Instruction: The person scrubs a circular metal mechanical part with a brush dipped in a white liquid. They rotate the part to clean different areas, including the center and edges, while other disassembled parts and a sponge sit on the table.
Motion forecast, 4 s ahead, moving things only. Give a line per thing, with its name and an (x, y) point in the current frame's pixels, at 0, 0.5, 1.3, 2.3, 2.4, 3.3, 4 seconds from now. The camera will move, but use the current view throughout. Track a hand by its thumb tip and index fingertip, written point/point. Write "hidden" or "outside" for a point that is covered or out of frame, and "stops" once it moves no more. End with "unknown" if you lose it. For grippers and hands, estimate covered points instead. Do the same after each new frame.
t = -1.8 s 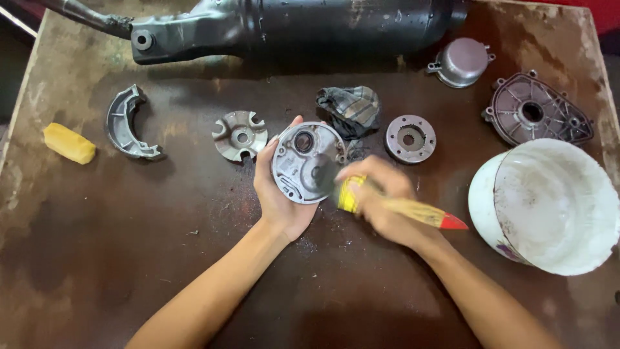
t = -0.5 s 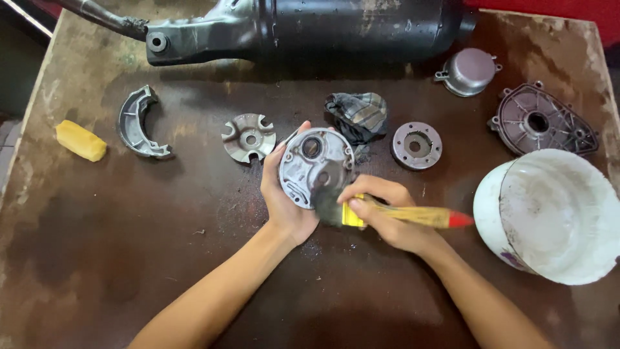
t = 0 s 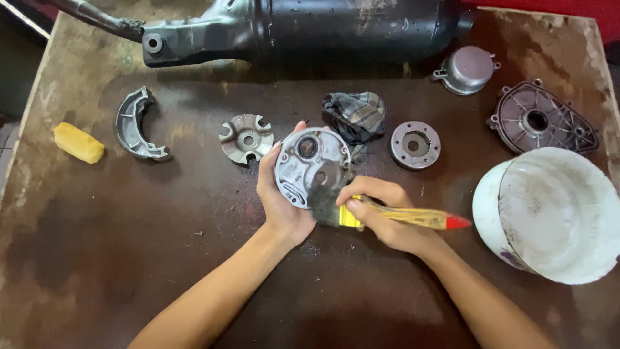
yellow paintbrush with red tip: (388, 216) (388, 216) (390, 208) (387, 217) (402, 195) (394, 216) (410, 201)
right hand: (351, 206)/(345, 204) (351, 205)/(344, 206) (358, 201)/(348, 198) (348, 206)/(339, 203) (371, 174)/(361, 169) (358, 203)/(349, 201) (379, 176)/(371, 171)

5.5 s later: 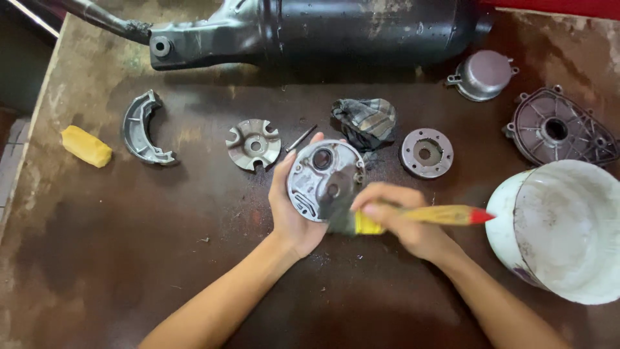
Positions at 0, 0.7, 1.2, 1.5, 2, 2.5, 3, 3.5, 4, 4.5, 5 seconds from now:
round silver metal cover: (325, 180) (328, 183) (330, 182) (330, 184) (329, 185) (328, 187) (325, 184) (324, 186) (337, 194) stops
yellow paintbrush with red tip: (407, 217) (413, 211) (413, 207) (417, 208) (415, 211) (407, 216) (405, 220) (400, 227) (392, 248) (384, 239) (399, 252)
left hand: (289, 154)/(322, 133) (294, 159)/(325, 136) (296, 157)/(327, 136) (295, 155)/(329, 136) (293, 160)/(327, 139) (292, 159)/(325, 139) (290, 157)/(323, 136) (287, 158)/(321, 138) (303, 165)/(335, 139) (306, 165)/(340, 141) (297, 165)/(332, 137)
right hand: (369, 211)/(359, 212) (382, 192)/(370, 190) (385, 183)/(376, 175) (386, 184)/(375, 181) (385, 186)/(375, 182) (376, 197)/(363, 191) (369, 208)/(355, 203) (366, 218)/(355, 214) (346, 237)/(335, 213) (337, 227)/(324, 198) (355, 240)/(344, 213)

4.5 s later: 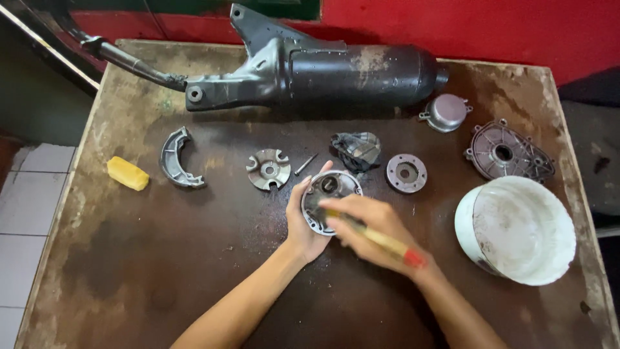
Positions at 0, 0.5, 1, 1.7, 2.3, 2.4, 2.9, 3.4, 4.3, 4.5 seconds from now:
round silver metal cover: (331, 203) (328, 201) (328, 201) (327, 198) (328, 200) (329, 198) (330, 200) (314, 198) (337, 208) (335, 205)
yellow paintbrush with red tip: (368, 233) (380, 243) (380, 242) (386, 233) (370, 236) (385, 209) (390, 230) (526, 221) (381, 250) (384, 234)
left hand: (307, 179)/(333, 161) (300, 179)/(327, 158) (300, 180)/(325, 160) (300, 179)/(327, 160) (299, 181)/(320, 160) (300, 181)/(323, 161) (301, 182)/(326, 161) (287, 178)/(312, 160) (311, 184)/(337, 167) (310, 184)/(332, 165)
right hand: (333, 225)/(323, 203) (347, 235)/(338, 215) (349, 231)/(340, 216) (355, 216)/(352, 199) (335, 229)/(326, 211) (355, 192)/(347, 180) (358, 217)/(352, 201) (484, 192)/(488, 172) (351, 225)/(343, 209) (367, 199)/(360, 186)

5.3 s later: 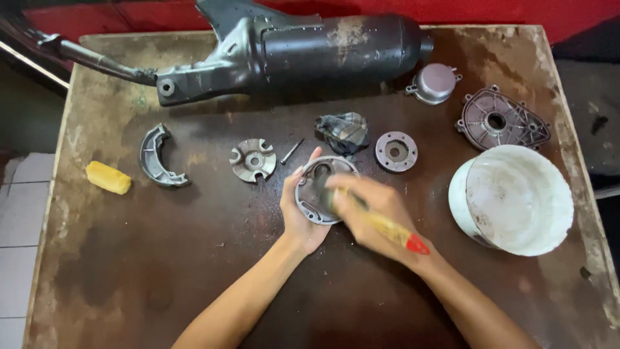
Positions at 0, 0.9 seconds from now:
left hand: (300, 170)/(323, 146) (287, 167)/(310, 144)
right hand: (349, 180)/(339, 166) (337, 212)/(328, 196)

